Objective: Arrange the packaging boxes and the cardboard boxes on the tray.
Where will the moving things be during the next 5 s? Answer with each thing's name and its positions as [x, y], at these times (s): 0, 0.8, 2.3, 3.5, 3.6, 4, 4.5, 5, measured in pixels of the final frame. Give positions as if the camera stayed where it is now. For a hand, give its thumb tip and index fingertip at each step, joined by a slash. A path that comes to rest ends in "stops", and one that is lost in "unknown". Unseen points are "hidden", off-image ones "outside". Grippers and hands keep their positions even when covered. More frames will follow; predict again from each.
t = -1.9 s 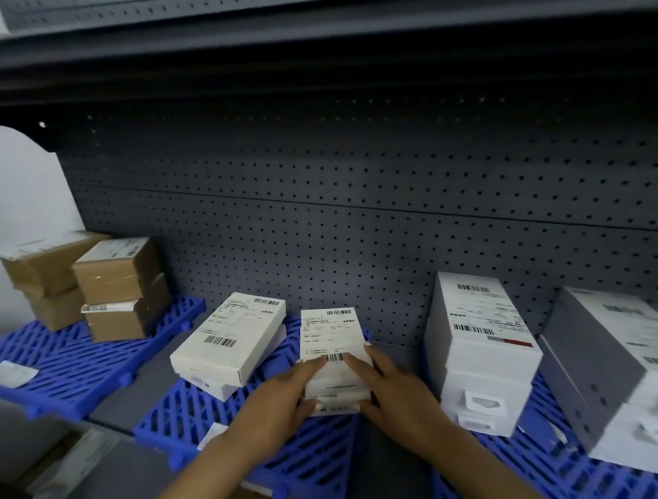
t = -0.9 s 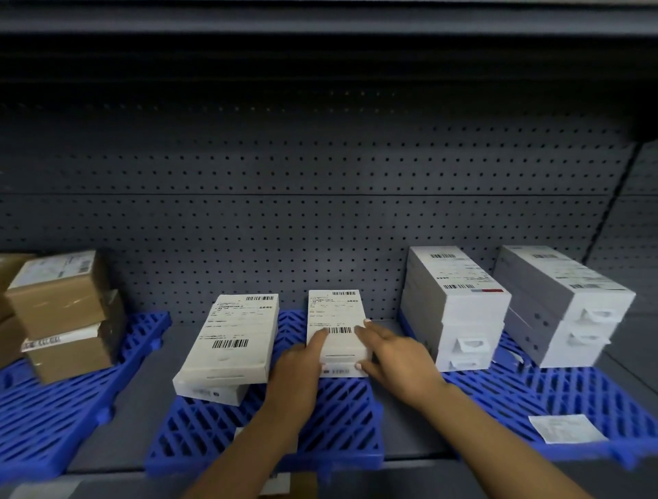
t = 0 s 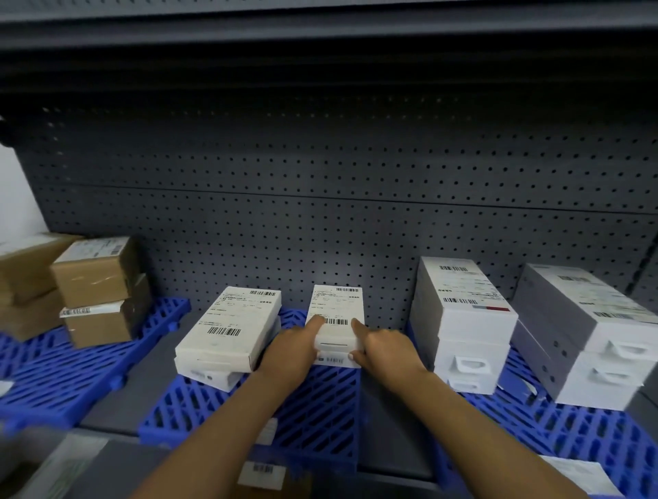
taller stack of flat white boxes: [230, 334] [230, 334] [206, 330] [231, 308] [231, 308] [227, 308] [228, 309] [215, 305]
left hand: [313, 346]/[326, 321] [254, 368]/[252, 316] [190, 364]/[179, 304] [213, 338]/[214, 288] [213, 338]/[215, 289] [211, 324]/[217, 285] [211, 324]/[218, 288] [181, 316]/[182, 267]
right hand: [351, 348]/[353, 314] [285, 361]/[285, 311] [210, 364]/[215, 316] [236, 331]/[240, 292] [235, 328]/[242, 290] [239, 319]/[244, 287] [238, 321]/[243, 288] [212, 319]/[224, 277]

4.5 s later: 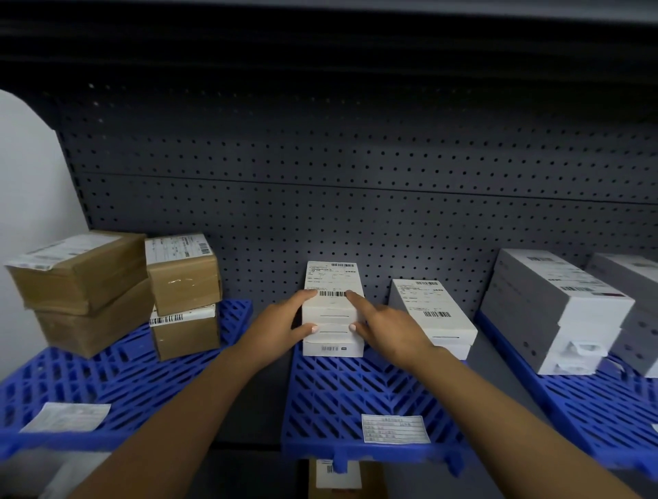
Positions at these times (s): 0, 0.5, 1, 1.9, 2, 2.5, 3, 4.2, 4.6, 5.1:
left hand: [317, 325]/[315, 287] [317, 317]/[306, 265] [285, 349]/[258, 297] [317, 341]/[317, 275] [318, 342]/[318, 275] [319, 340]/[318, 276] [320, 341]/[315, 275] [229, 296]/[215, 232] [177, 323]/[147, 241] [161, 308]/[147, 246]
right hand: [352, 319]/[348, 285] [346, 319]/[345, 274] [326, 332]/[319, 287] [338, 337]/[360, 278] [338, 337]/[359, 276] [343, 342]/[350, 277] [344, 339]/[350, 276] [251, 305]/[260, 232] [185, 313]/[199, 237] [191, 310]/[200, 244]

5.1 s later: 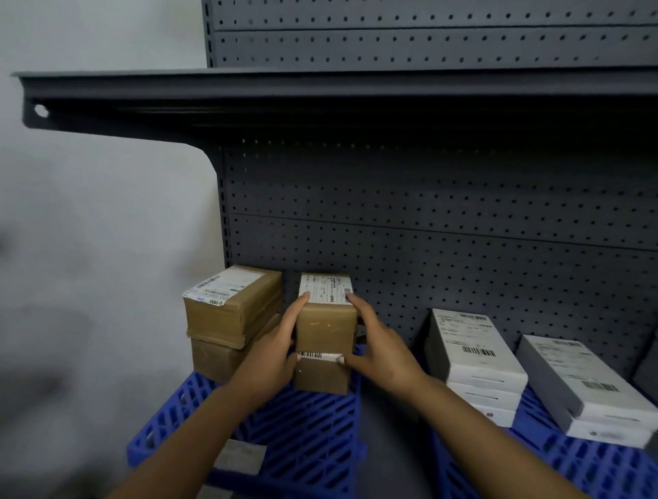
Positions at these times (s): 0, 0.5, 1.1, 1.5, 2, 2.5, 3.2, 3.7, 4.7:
stack of small brown cardboard boxes: [326, 332] [334, 325] stops
stack of larger brown cardboard boxes: [233, 321] [233, 321] [233, 321] [233, 321] [233, 321] [234, 323] [243, 316] stops
left hand: [306, 349]/[306, 289] [325, 340]/[321, 285] [325, 341]/[320, 281] [327, 338]/[300, 270] [259, 339]/[244, 276] [214, 348]/[177, 282] [227, 335]/[197, 282] [230, 336]/[202, 278] [447, 384]/[423, 315]
right hand: [337, 355]/[348, 289] [345, 348]/[356, 287] [346, 346]/[375, 281] [349, 338]/[376, 271] [294, 341]/[302, 273] [221, 343]/[254, 269] [243, 338]/[251, 277] [244, 337]/[249, 275] [468, 376]/[467, 316]

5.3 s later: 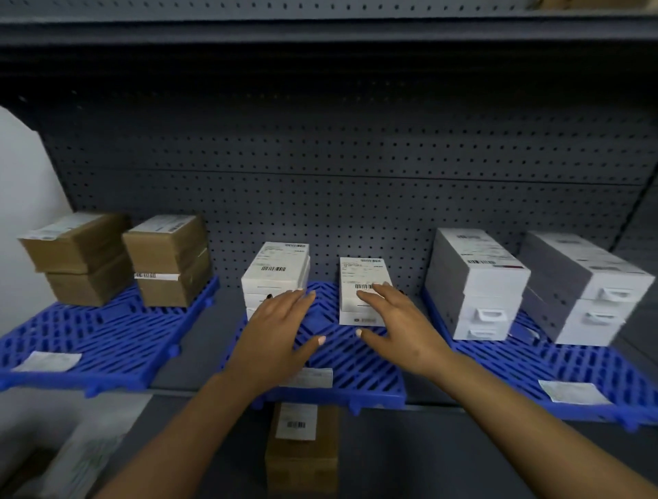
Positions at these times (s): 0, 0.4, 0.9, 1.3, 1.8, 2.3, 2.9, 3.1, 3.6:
left hand: [324, 337]/[310, 298] [274, 313]/[263, 264] [267, 302]/[259, 260] [261, 296]/[261, 260] [258, 291]/[262, 259] [261, 313]/[232, 259] [258, 308]/[237, 260] [264, 293]/[245, 242] [348, 308]/[352, 265]
right hand: [355, 327]/[356, 284] [308, 312]/[317, 269] [287, 301]/[294, 257] [289, 295]/[293, 257] [289, 297]/[295, 260] [288, 309]/[299, 251] [289, 307]/[300, 252] [310, 303]/[325, 252] [373, 313]/[382, 282]

